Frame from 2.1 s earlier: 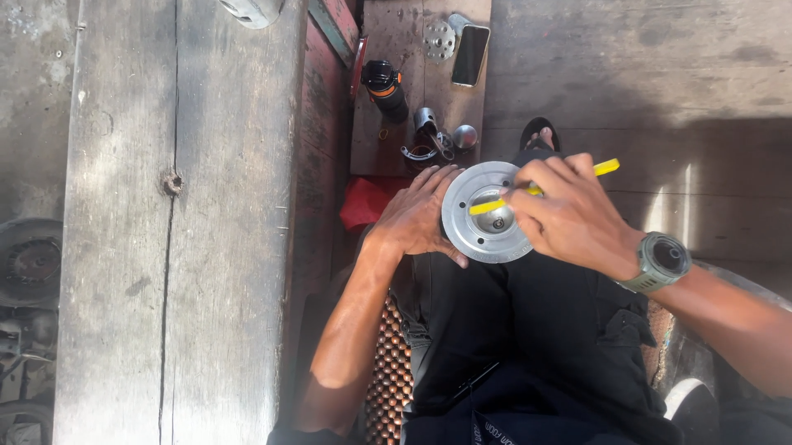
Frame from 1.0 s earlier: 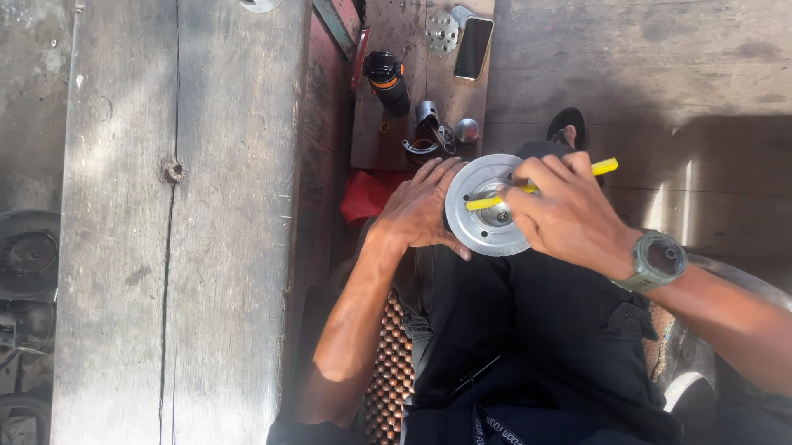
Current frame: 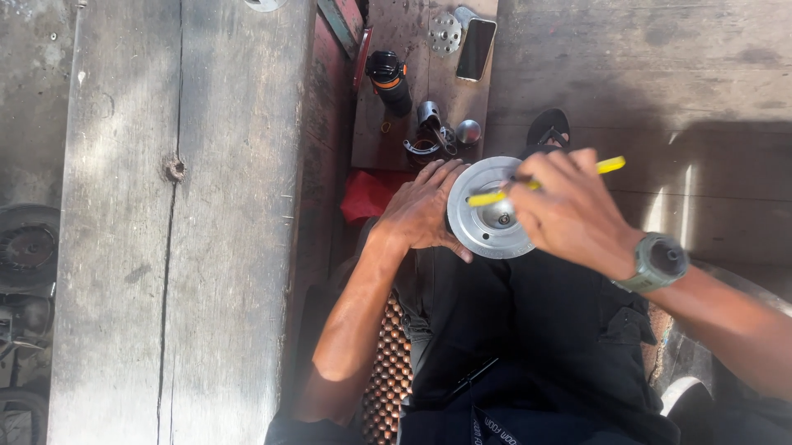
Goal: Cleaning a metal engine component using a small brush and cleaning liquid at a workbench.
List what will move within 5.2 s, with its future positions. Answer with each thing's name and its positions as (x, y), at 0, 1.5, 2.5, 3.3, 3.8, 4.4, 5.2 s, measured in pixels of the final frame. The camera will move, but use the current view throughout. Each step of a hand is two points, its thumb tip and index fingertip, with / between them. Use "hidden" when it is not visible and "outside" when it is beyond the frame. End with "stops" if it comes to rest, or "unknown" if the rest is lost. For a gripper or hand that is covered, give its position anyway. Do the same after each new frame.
yellow-handled small brush: (546, 183) (528, 199) (567, 166) (555, 180) (541, 196) (564, 173) (560, 180)
right hand: (516, 201)/(524, 210) (503, 210)/(514, 218) (526, 183)/(537, 190) (518, 200)/(523, 205) (511, 206)/(517, 213) (524, 190)/(537, 198) (523, 202)/(533, 208)

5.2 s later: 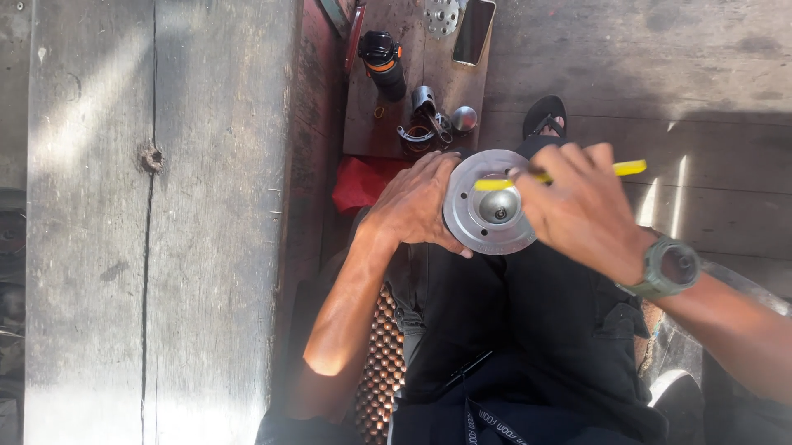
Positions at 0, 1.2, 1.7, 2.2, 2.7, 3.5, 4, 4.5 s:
yellow-handled small brush: (561, 176) (544, 201) (538, 209) (556, 187) (541, 205) (539, 204) (561, 191) (580, 187)
right hand: (522, 198)/(532, 204) (514, 209)/(517, 211) (510, 209)/(512, 213) (523, 189)/(521, 192) (510, 206)/(510, 209) (513, 206)/(508, 202) (523, 200)/(527, 198) (541, 191)/(546, 197)

